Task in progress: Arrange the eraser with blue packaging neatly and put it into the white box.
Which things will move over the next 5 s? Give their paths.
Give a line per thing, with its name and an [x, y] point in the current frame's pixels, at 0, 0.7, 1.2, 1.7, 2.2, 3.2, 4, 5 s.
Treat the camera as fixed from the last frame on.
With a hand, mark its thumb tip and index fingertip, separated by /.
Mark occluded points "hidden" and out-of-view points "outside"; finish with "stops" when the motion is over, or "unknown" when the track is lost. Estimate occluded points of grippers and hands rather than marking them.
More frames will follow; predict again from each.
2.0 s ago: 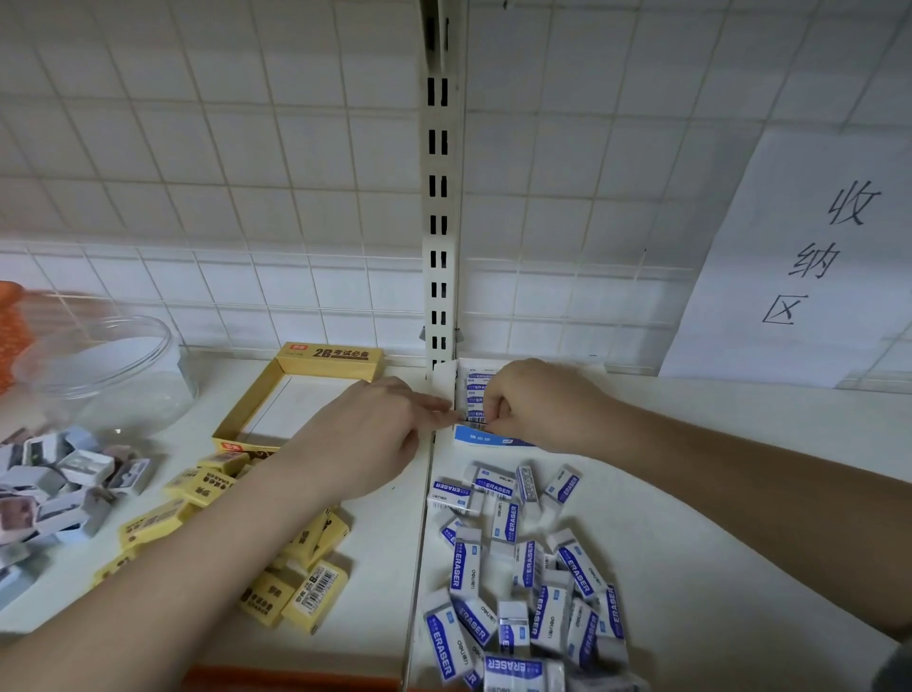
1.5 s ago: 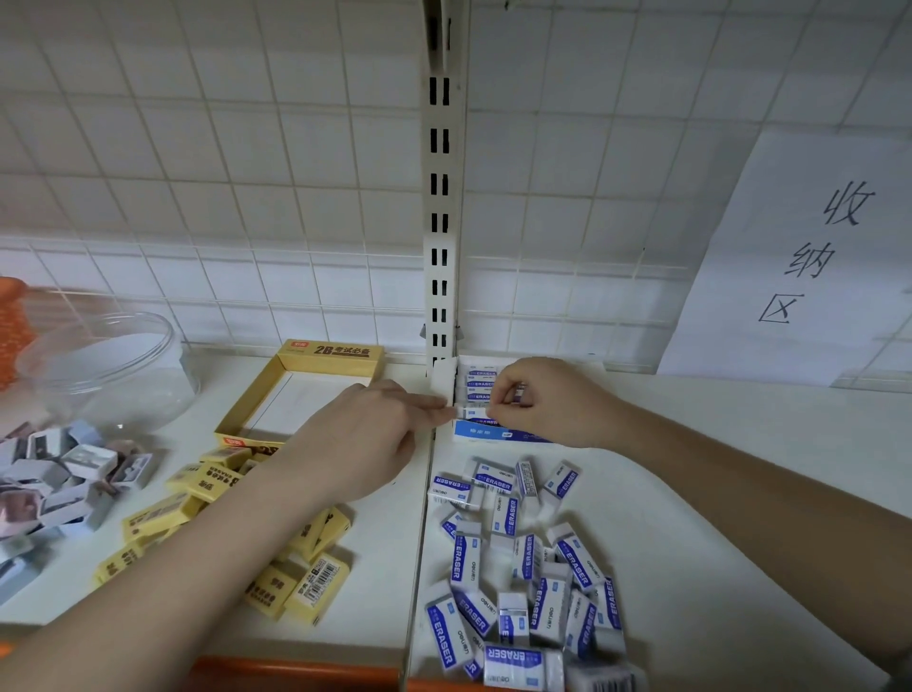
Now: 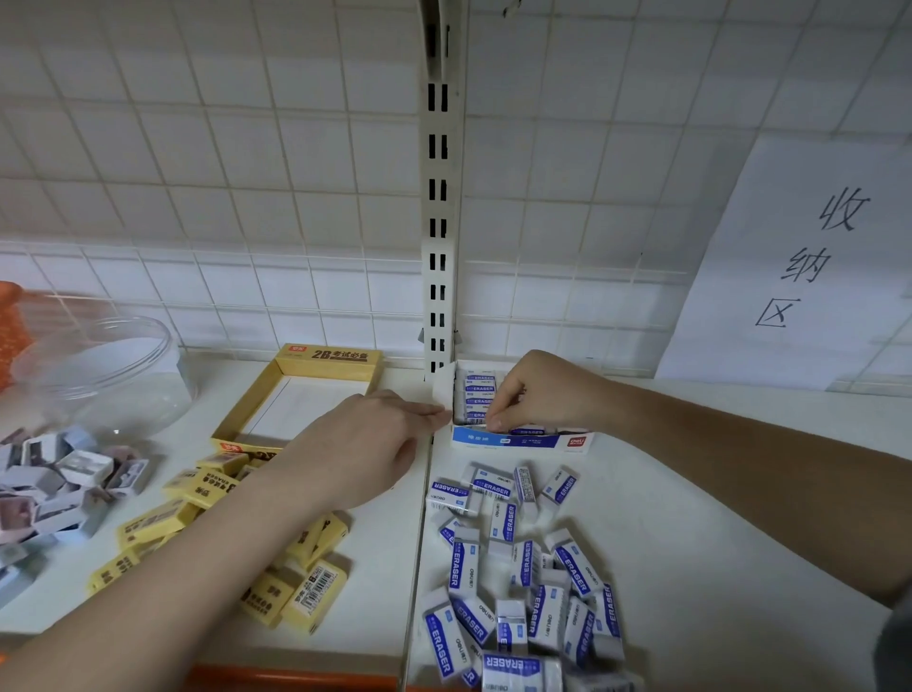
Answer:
white eraser with blue sleeve: [559, 487] [559, 487] [559, 487] [559, 487] [559, 487] [627, 435] [588, 406] [468, 411]
white eraser with blue sleeve: [524, 485] [524, 485] [524, 485] [524, 485] [524, 485] [524, 485] [507, 471] [412, 441]
left hand: [423, 424]/[465, 392] [419, 432]/[461, 393] [421, 399]/[496, 408] [419, 398]/[485, 402] [421, 404]/[476, 390] [504, 469]/[534, 461] [491, 471]/[508, 456] [408, 445]/[411, 422]
right hand: [482, 425]/[479, 421] [501, 426]/[508, 417] [515, 430]/[526, 420] [505, 407]/[505, 404] [509, 423]/[510, 419] [600, 439]/[608, 428] [578, 419]/[576, 390] [454, 411]/[454, 410]

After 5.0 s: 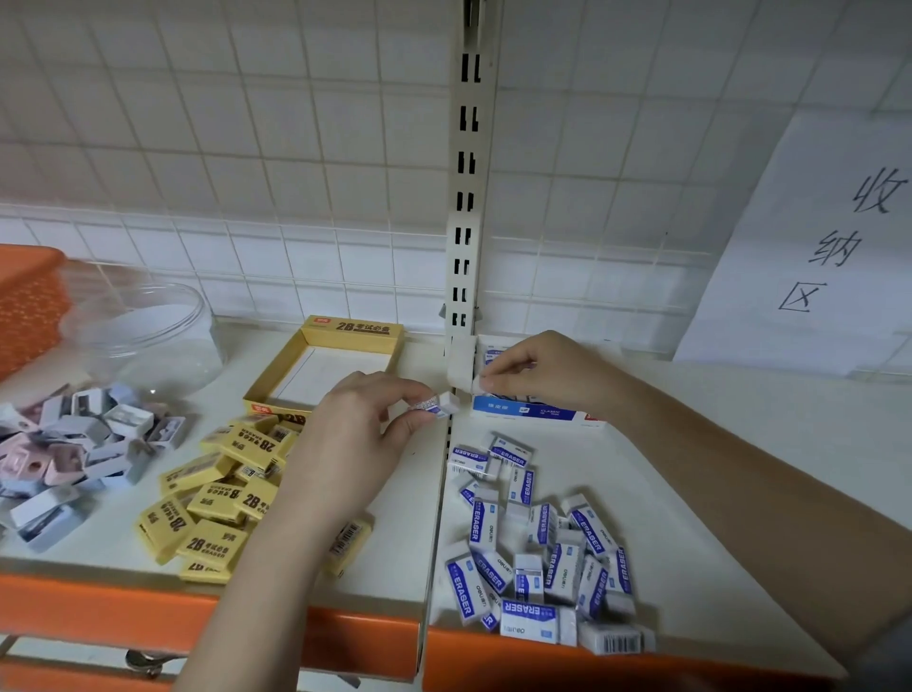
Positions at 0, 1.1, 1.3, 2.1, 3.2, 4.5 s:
white eraser with blue sleeve: [436, 407] [440, 388] [449, 387] [590, 331] [582, 352] [585, 361]
white eraser with blue sleeve: [510, 451] [510, 451] [510, 451] [510, 451] [504, 452] [538, 348]
left hand: [432, 410]/[435, 389] [437, 386]/[436, 372] [446, 378]/[448, 368] [499, 389]/[516, 390] [501, 448]/[513, 438] [531, 330]/[529, 331]
right hand: [476, 381]/[475, 382] [488, 398]/[504, 389] [509, 380]/[525, 381] [597, 326]/[592, 330] [578, 343]/[577, 340] [610, 511]/[608, 512]

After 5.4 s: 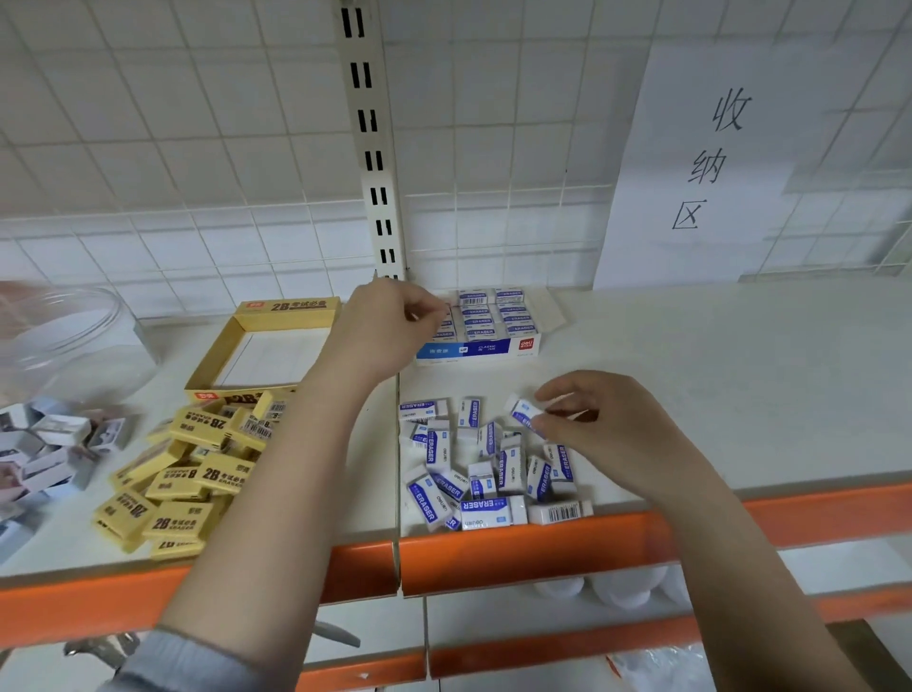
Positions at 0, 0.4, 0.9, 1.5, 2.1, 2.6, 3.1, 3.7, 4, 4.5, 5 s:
white eraser with blue sleeve: [529, 415] [536, 372] [502, 302] [430, 283] [428, 287] [437, 298] stops
white eraser with blue sleeve: [423, 410] [423, 410] [432, 405] [424, 404] [421, 403] [421, 355] [478, 268] [472, 315] [473, 313] [494, 297] [489, 300]
left hand: [439, 305]/[449, 308] [425, 397]/[428, 378] [427, 398]/[435, 382] [430, 401]/[429, 390] [427, 396]/[433, 385] [420, 353]/[425, 330] [473, 265]/[494, 247] [460, 301]/[473, 294] [463, 317]/[485, 306] [511, 301]/[509, 284] [504, 287]/[502, 289]
right hand: [529, 415]/[529, 397] [546, 373]/[534, 363] [504, 308]/[491, 293] [417, 287]/[420, 279] [432, 295]/[424, 281] [503, 280]/[497, 278] [591, 388]/[583, 397] [598, 405]/[586, 409] [589, 415]/[577, 417] [591, 416]/[579, 417] [564, 429]/[549, 419]

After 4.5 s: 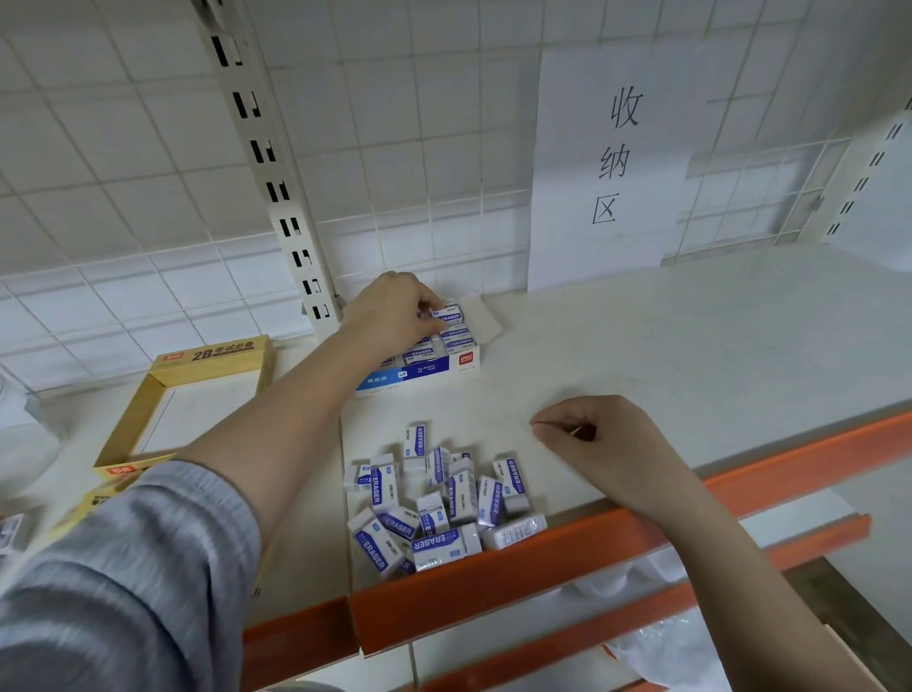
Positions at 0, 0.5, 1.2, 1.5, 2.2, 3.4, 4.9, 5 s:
white eraser with blue sleeve: [428, 314] [420, 319] [409, 326] stops
white eraser with blue sleeve: [510, 481] [510, 481] [510, 481] [533, 462] [518, 340] [413, 322] [444, 322] [444, 322]
white eraser with blue sleeve: [415, 444] [415, 444] [415, 444] [415, 444] [422, 433] [368, 389] [368, 339] [368, 340]
left hand: [446, 316]/[442, 298] [435, 304]/[434, 305] [406, 381]/[413, 383] [392, 392]/[398, 395] [431, 430]/[415, 433] [370, 391]/[365, 373] [366, 342]/[373, 332] [366, 355]/[375, 343]
right hand: [536, 423]/[525, 426] [510, 443]/[494, 435] [529, 480]/[472, 470] [529, 478]/[518, 460] [504, 351]/[505, 332] [409, 324]/[408, 310] [479, 464]/[438, 471] [482, 470]/[434, 475]

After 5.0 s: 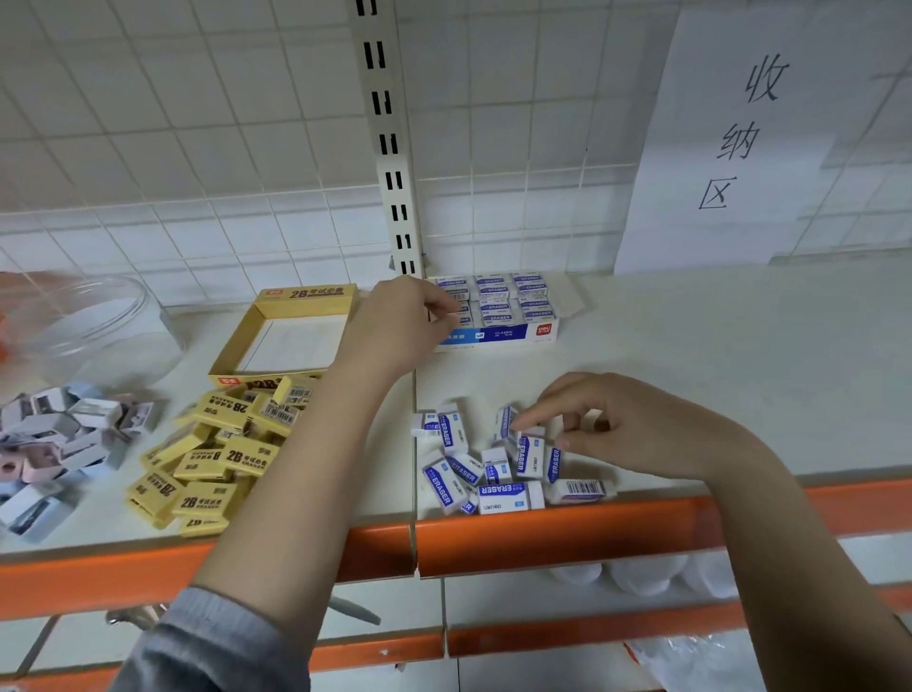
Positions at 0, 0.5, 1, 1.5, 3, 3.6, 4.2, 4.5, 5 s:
white eraser with blue sleeve: [530, 454] [541, 412] [565, 358] [546, 285] [535, 295] stops
white eraser with blue sleeve: [452, 429] [452, 429] [455, 418] [460, 378] [483, 280] [500, 303] stops
white eraser with blue sleeve: [553, 464] [553, 464] [553, 464] [553, 464] [553, 464] [553, 464] [553, 464] [555, 463] [606, 385]
left hand: [450, 311]/[459, 302] [440, 400]/[466, 386] [449, 426]/[469, 401] [460, 392]/[468, 369] [484, 286]/[476, 266] [500, 305]/[489, 286] [467, 308]/[476, 305] [436, 344]/[450, 344] [511, 404]/[498, 402]
right hand: [549, 437]/[506, 430] [543, 428]/[540, 398] [556, 357]/[554, 350] [548, 292]/[537, 279] [565, 309]/[556, 310] [586, 366]/[573, 370] [552, 451]/[514, 441] [559, 472]/[537, 464] [593, 398]/[582, 374]

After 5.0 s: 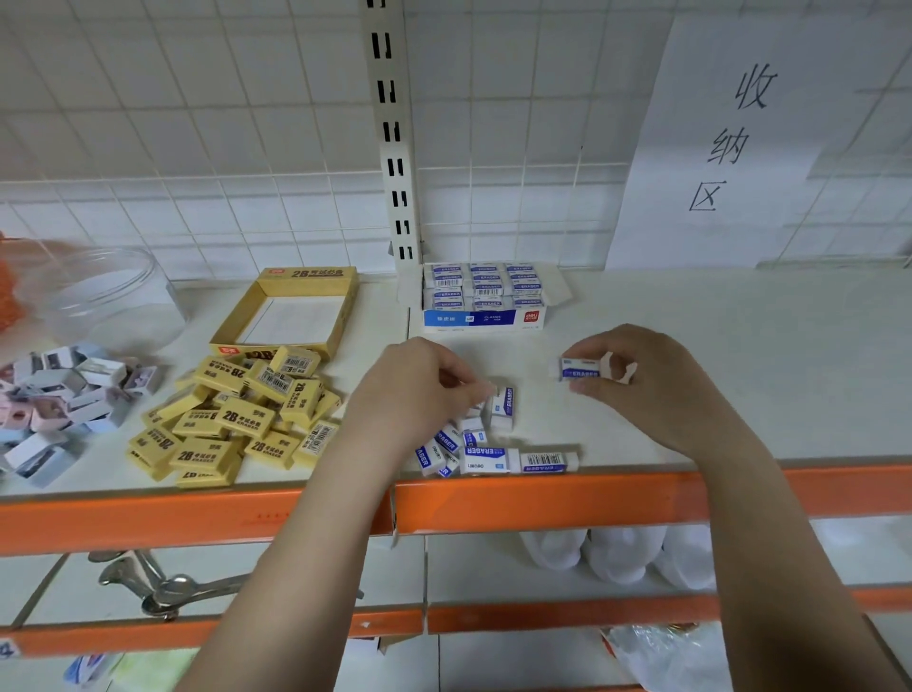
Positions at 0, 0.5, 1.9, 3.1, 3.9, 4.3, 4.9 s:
white eraser with blue sleeve: [584, 368] [583, 320] [450, 282] hidden hidden hidden [452, 288]
white eraser with blue sleeve: [482, 391] [480, 371] [404, 318] [491, 294] stops
white eraser with blue sleeve: [547, 461] [547, 461] [547, 461] [547, 461] [547, 461] [542, 461] [594, 368]
left hand: [493, 381]/[481, 380] [476, 364]/[482, 365] [401, 306]/[400, 307] [496, 293]/[496, 284] [483, 290]/[490, 287] [468, 315]/[478, 312] [530, 392]/[499, 405]
right hand: [571, 379]/[562, 357] [566, 323]/[566, 313] [467, 273]/[462, 271] [616, 348]/[601, 349] [546, 448]/[534, 434] [537, 453]/[525, 458] [595, 367]/[586, 329]

